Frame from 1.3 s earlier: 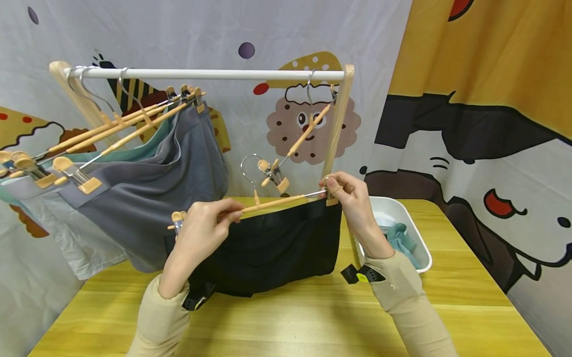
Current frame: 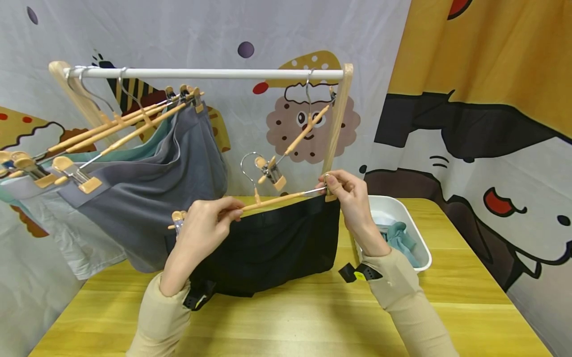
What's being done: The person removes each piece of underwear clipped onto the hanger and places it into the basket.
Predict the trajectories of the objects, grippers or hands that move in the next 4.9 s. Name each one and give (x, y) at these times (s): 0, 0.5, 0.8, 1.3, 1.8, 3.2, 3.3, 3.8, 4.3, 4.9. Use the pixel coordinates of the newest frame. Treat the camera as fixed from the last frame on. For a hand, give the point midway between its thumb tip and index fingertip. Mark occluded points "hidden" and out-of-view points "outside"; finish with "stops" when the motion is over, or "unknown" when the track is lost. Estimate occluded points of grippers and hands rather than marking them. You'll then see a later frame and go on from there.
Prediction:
black underwear: (265, 247) (265, 247) (265, 247) (265, 248) (266, 248) (237, 281) (236, 281) (232, 279) stops
wooden clip hanger: (258, 204) (258, 205) (258, 204) (258, 205) (258, 207) (272, 211) (273, 211) (280, 210) stops
left hand: (241, 210) (241, 210) (241, 210) (242, 211) (242, 212) (257, 214) (251, 205) (208, 198) (214, 203) (215, 204)
right hand: (324, 177) (324, 178) (324, 177) (325, 178) (323, 178) (291, 209) (292, 209) (300, 209) stops

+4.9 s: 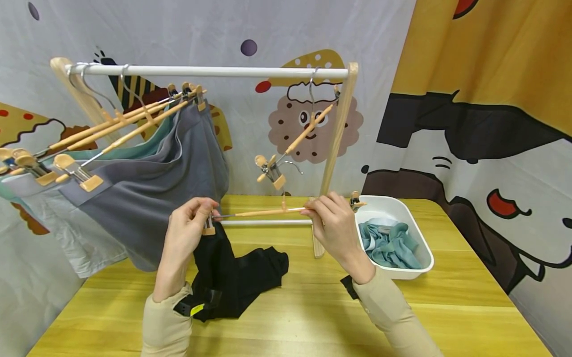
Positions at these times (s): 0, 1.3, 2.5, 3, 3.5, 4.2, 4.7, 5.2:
black underwear: (234, 279) (242, 283) (242, 283) (235, 303) (249, 295) (311, 243) (365, 206) (382, 205)
wooden clip hanger: (284, 210) (285, 210) (277, 206) (275, 204) (274, 203) (272, 202) (268, 202) (267, 203)
left hand: (217, 204) (220, 201) (245, 208) (244, 206) (242, 206) (240, 204) (236, 205) (235, 206)
right hand: (304, 209) (306, 208) (272, 232) (222, 303) (255, 284) (323, 231) (385, 198) (405, 197)

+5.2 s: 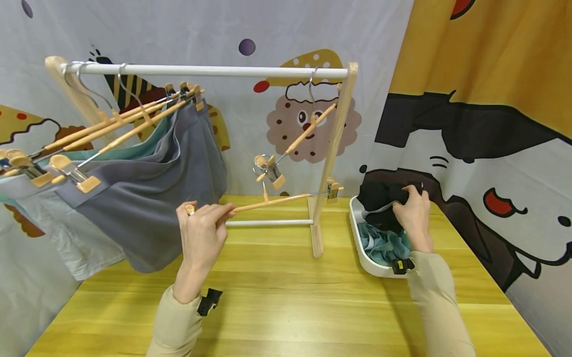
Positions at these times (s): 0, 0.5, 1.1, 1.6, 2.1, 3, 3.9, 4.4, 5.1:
black underwear: (381, 204) (378, 220) (388, 221) stops
wooden clip hanger: (266, 203) (265, 203) (264, 203) (254, 195) (238, 167) (252, 124) (278, 126) (269, 123) (269, 123)
left hand: (234, 206) (233, 207) (231, 206) (219, 201) (196, 175) (209, 136) (246, 135) (238, 139) (133, 121)
right hand: (403, 197) (394, 203) (337, 182) (328, 178) stops

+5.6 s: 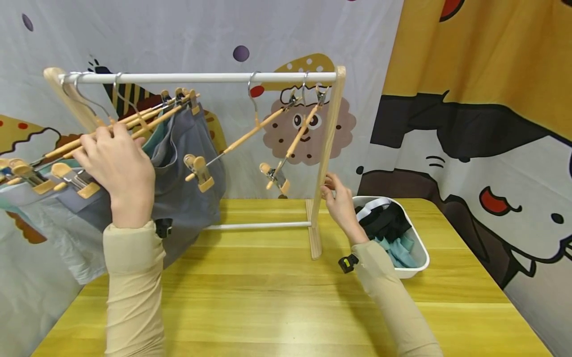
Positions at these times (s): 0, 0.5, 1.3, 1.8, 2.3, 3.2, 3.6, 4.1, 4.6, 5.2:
dark gray underwear: (170, 202) (170, 202) (177, 198) (182, 202) (192, 213) (217, 235) (236, 246) (256, 260) (269, 272) (270, 273)
wooden clip hanger: (144, 130) (147, 129) (152, 127) (160, 142) (166, 154) (199, 178) (217, 190) (246, 207) (265, 214) (266, 215)
left hand: (128, 129) (129, 128) (136, 126) (145, 143) (153, 157) (186, 181) (204, 194) (235, 209) (254, 217) (256, 217)
right hand: (322, 180) (323, 180) (323, 180) (323, 180) (323, 180) (323, 180) (328, 174) (319, 178) (327, 193) (331, 195)

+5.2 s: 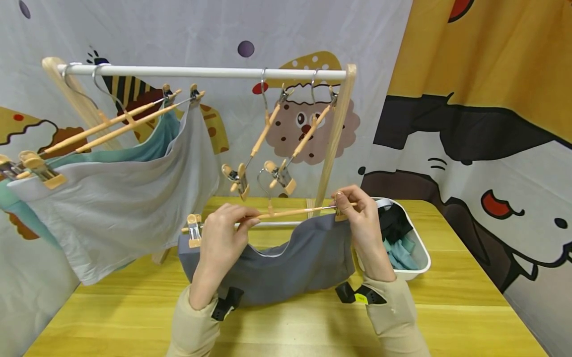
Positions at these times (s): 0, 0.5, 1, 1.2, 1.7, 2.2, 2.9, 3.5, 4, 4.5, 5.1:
dark gray underwear: (273, 274) (273, 274) (274, 275) (274, 275) (274, 275) (269, 281) (260, 285) (254, 287) (248, 285) stops
wooden clip hanger: (271, 215) (272, 215) (272, 215) (273, 216) (273, 216) (275, 215) (282, 217) (292, 219) (295, 218) stops
left hand: (260, 217) (261, 217) (262, 218) (262, 218) (263, 218) (264, 217) (270, 220) (253, 201) (225, 205) (229, 207) (229, 209)
right hand: (336, 196) (336, 196) (338, 197) (339, 197) (339, 197) (339, 197) (308, 207) (303, 218) (306, 217) stops

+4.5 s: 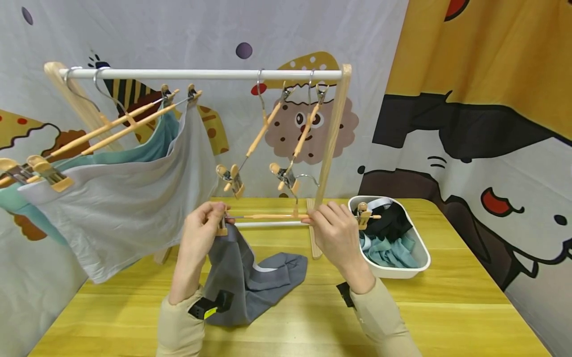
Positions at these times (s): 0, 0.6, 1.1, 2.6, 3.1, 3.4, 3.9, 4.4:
left hand: (228, 206) (228, 209) (227, 210) (226, 211) (226, 211) (228, 211) (233, 198) (273, 224)

